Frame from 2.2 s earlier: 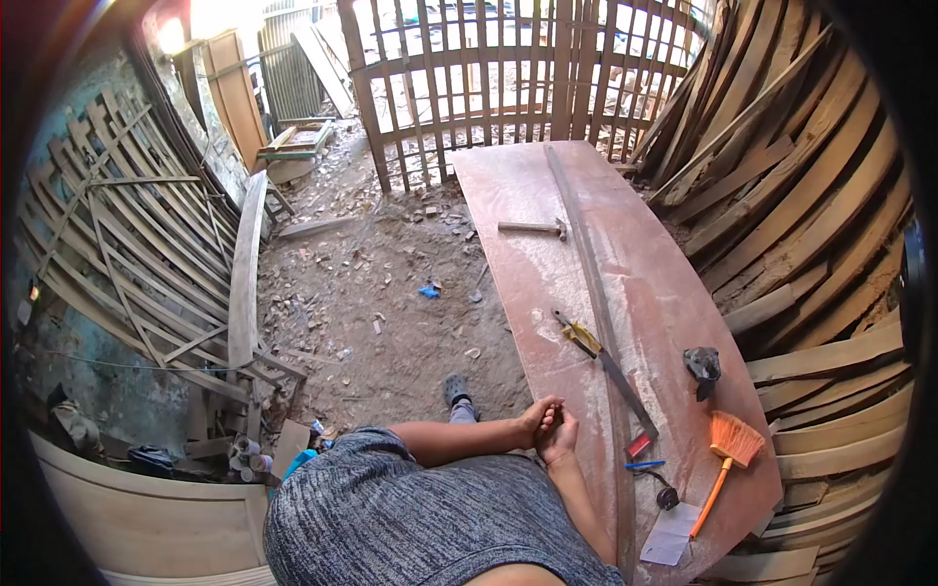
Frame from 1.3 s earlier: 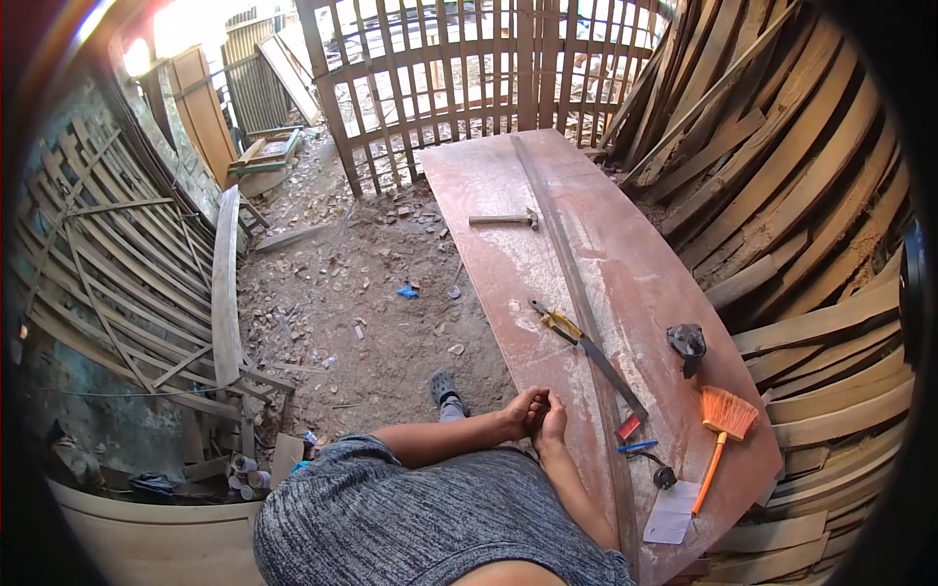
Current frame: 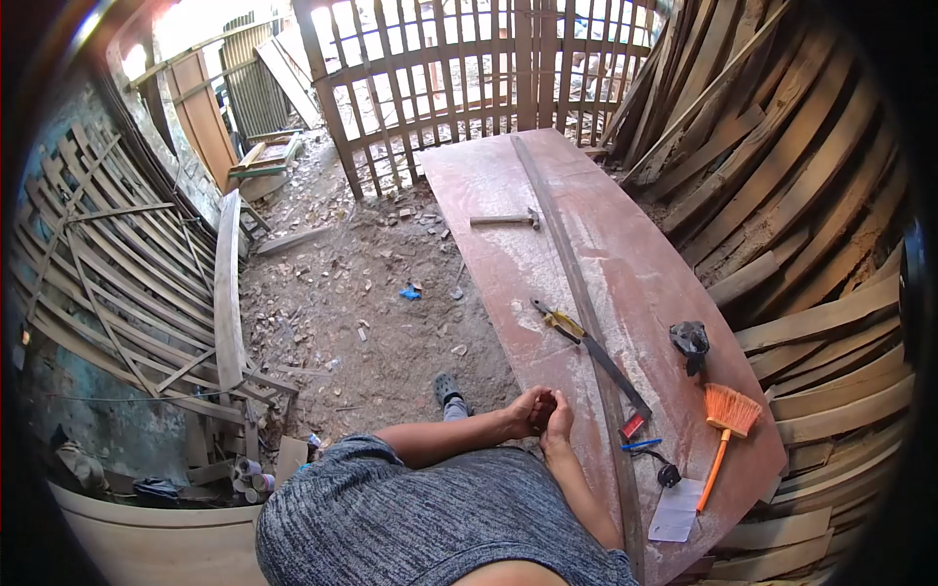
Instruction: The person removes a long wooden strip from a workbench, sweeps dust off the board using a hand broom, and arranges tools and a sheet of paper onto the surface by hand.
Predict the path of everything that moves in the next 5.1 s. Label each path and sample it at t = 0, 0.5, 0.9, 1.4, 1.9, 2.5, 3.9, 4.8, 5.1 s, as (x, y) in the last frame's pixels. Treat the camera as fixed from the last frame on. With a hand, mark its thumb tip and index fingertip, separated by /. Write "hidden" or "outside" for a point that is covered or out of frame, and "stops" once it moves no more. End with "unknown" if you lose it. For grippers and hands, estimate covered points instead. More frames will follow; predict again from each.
left hand: (550, 391)/(540, 400) (547, 396)/(541, 401) (545, 396)/(544, 400) (546, 399)/(548, 399) (546, 398)/(548, 399) (545, 399)/(545, 399) (538, 341)/(560, 383) (592, 415)/(581, 412) (567, 362)/(587, 387)
right hand: (561, 391)/(545, 396) (563, 393)/(544, 397) (563, 393)/(544, 397) (565, 393)/(547, 399) (565, 393)/(548, 397) (565, 392)/(548, 397) (546, 383)/(554, 376) (549, 400)/(550, 382) (562, 377)/(570, 377)

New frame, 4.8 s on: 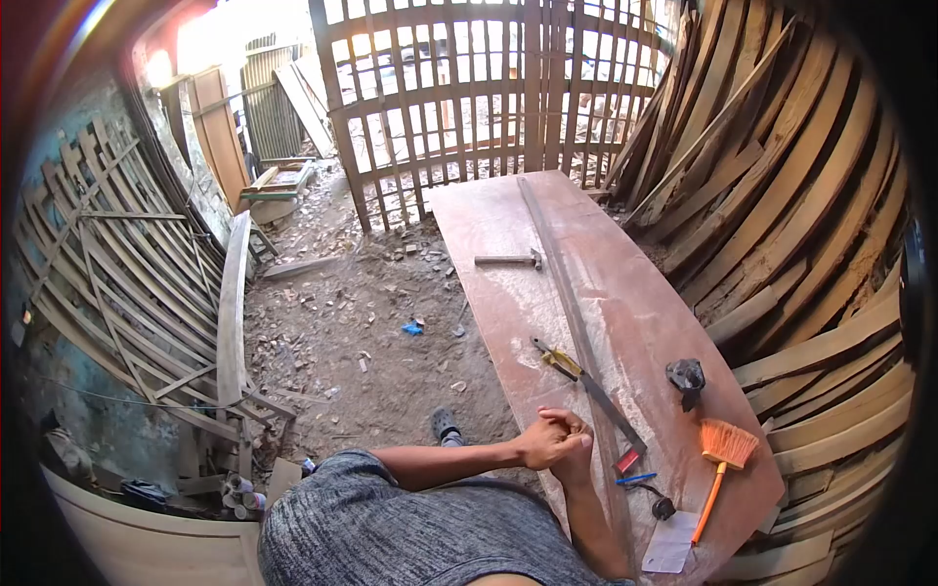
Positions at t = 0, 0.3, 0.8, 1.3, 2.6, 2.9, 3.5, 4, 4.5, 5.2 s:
left hand: (584, 444)/(574, 443) (562, 394)/(580, 419) (555, 399)/(561, 413) (564, 418)/(567, 429) (562, 417)/(571, 432) (563, 417)/(571, 430) (564, 417)/(572, 431) (540, 437)/(546, 443) (501, 449)/(520, 457) (409, 506)/(433, 529)
right hand: (543, 429)/(545, 412) (556, 408)/(564, 409) (561, 427)/(564, 427) (557, 431)/(560, 434) (559, 433)/(558, 434) (559, 432)/(558, 435) (559, 432)/(557, 434) (538, 449)/(538, 452) (507, 455)/(504, 454) (410, 522)/(407, 521)

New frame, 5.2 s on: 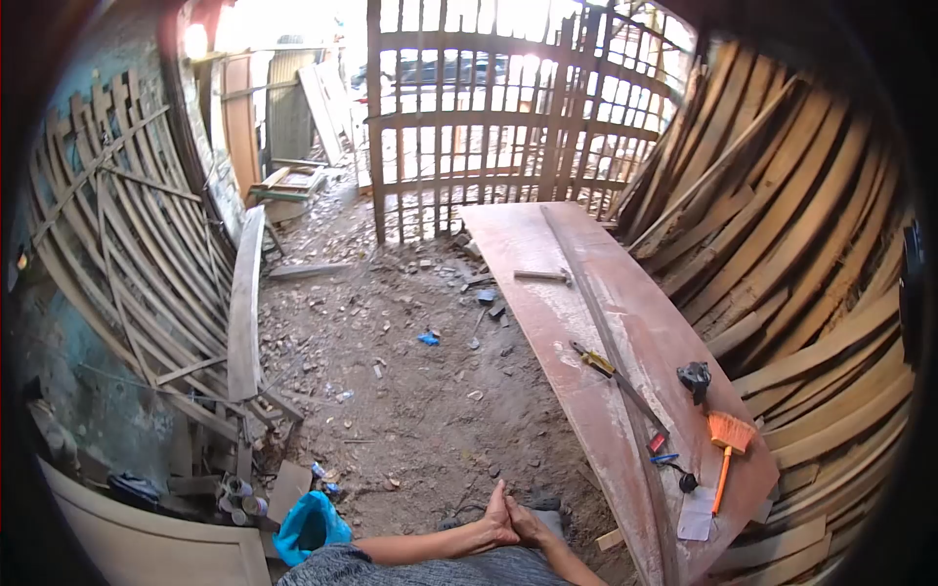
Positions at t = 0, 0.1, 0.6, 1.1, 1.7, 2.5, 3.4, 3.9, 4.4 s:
left hand: (503, 480)/(530, 498) (501, 482)/(530, 502) (508, 474)/(528, 507) (514, 467)/(534, 491) (425, 467)/(435, 470) (416, 502)/(419, 504) (415, 520)/(413, 525) stops
right hand: (509, 494)/(493, 499) (506, 496)/(495, 499) (500, 499)/(497, 499) (507, 488)/(510, 488) (547, 570)/(548, 570) (548, 534)/(548, 533) (530, 542)/(530, 539) stops

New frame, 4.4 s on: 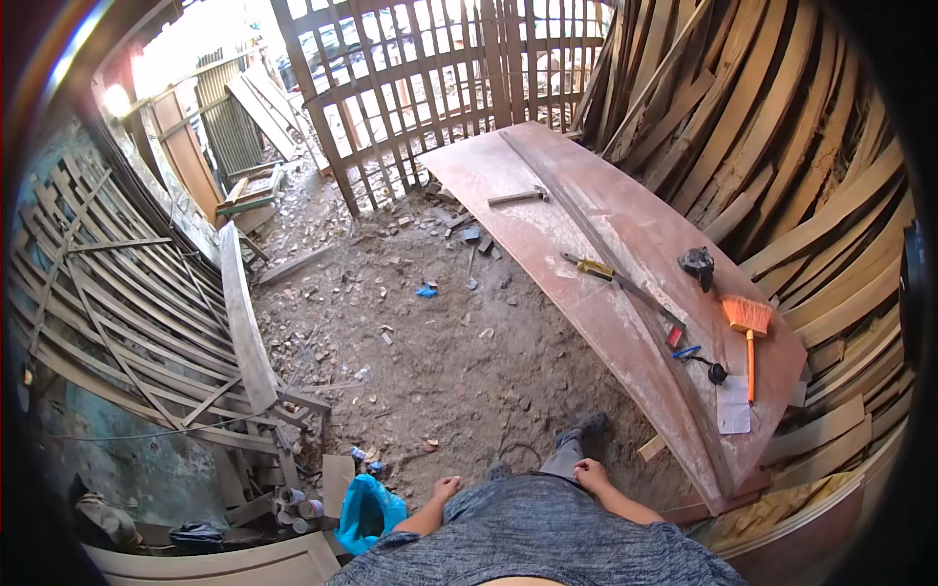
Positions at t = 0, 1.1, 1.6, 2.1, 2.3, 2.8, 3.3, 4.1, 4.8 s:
left hand: (460, 473)/(461, 478) (461, 476)/(461, 479) (461, 478)/(461, 481) (462, 479)/(463, 482) (462, 479)/(462, 483) (464, 484)/(465, 487) (493, 467)/(489, 469) (506, 449)/(503, 452) (475, 424)/(474, 428)
right hand: (576, 469)/(575, 466) (577, 469)/(577, 466) (578, 470)/(577, 467) (576, 471)/(576, 467) (578, 470)/(577, 467) (586, 465)/(586, 464) (601, 470)/(601, 467) (636, 425)/(630, 437) (621, 358)/(621, 362)

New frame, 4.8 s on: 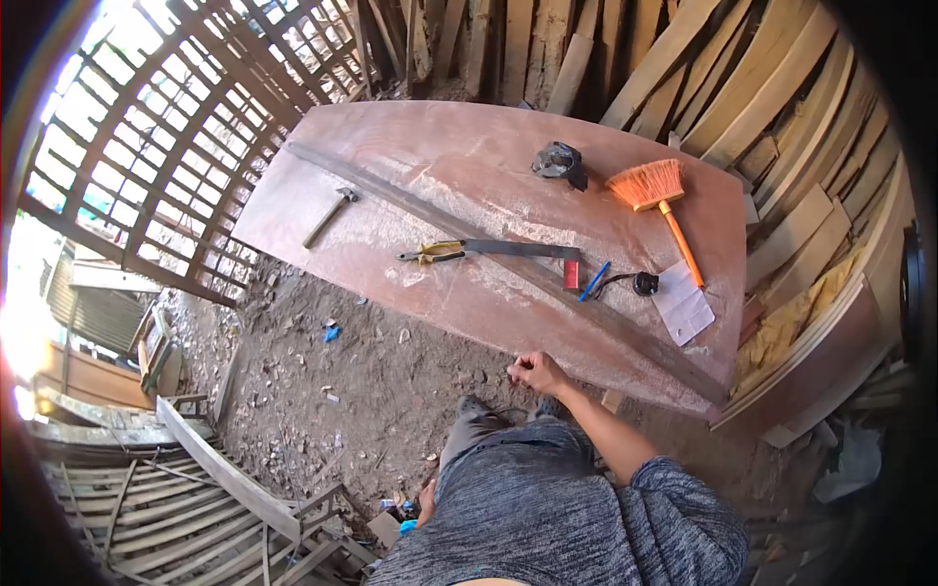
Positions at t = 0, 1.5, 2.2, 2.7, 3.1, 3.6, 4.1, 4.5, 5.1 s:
small crumpled black plastic bag: (558, 163) (562, 177) (546, 219) (525, 299) (498, 302) (486, 286) (417, 317) (349, 421) (329, 538)
left hand: (432, 474)/(435, 474) (429, 342)/(427, 343) (497, 242)/(524, 250) (494, 243)/(538, 254) (471, 244)/(508, 241) (450, 254)/(491, 255) (386, 319)/(404, 307) (329, 437)/(334, 427) (336, 561)/(335, 548)
right hand: (511, 374)/(514, 375) (586, 145)/(589, 147) (572, 170)/(582, 171) (537, 227)/(553, 222) (496, 251)/(514, 242) (474, 261)/(485, 255) (392, 304)/(389, 285) (287, 426)/(274, 421) (274, 575)/(270, 575)

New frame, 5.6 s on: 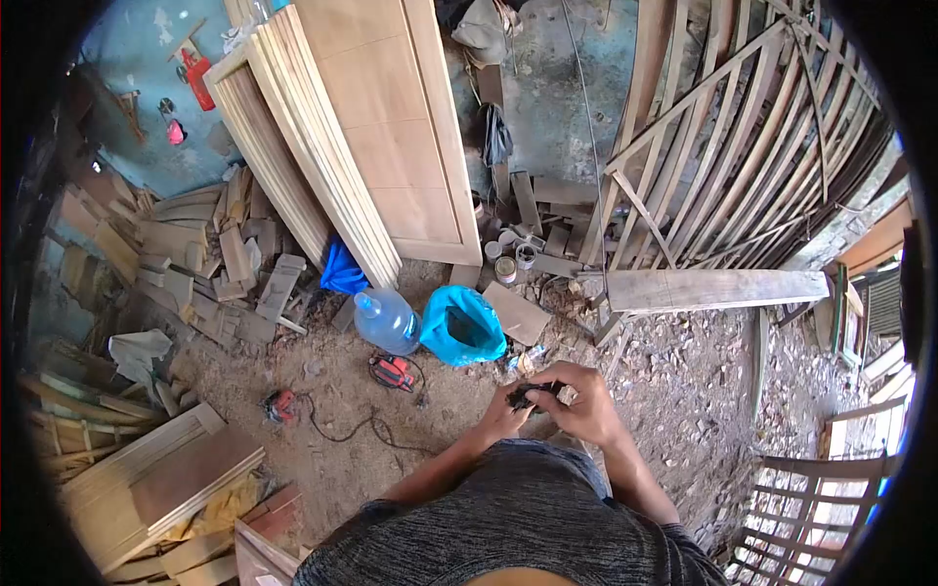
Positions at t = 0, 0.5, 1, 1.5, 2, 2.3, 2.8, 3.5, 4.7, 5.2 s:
small crumpled black plastic bag: (533, 394) (518, 319) (517, 239) (551, 203) (561, 213) (560, 207) (544, 128) (489, 124) hidden hidden
left hand: (540, 397)/(543, 388) (538, 318)/(522, 299) (541, 256)/(515, 224) (507, 125)/(499, 123) (498, 104)/(493, 106) (501, 109)/(497, 112) (507, 130)/(502, 131) (500, 131)/(499, 129) (489, 99)/(491, 97) (488, 101)/(486, 97)
right hand: (535, 396)/(535, 381) (536, 354)/(529, 313) (527, 250)/(517, 229) (548, 205)/(547, 206) (558, 214)/(559, 216) (551, 207)/(556, 210) (526, 126)/(530, 126) (493, 125)/(487, 120) (495, 96)/(497, 94) (501, 100)/(500, 97)

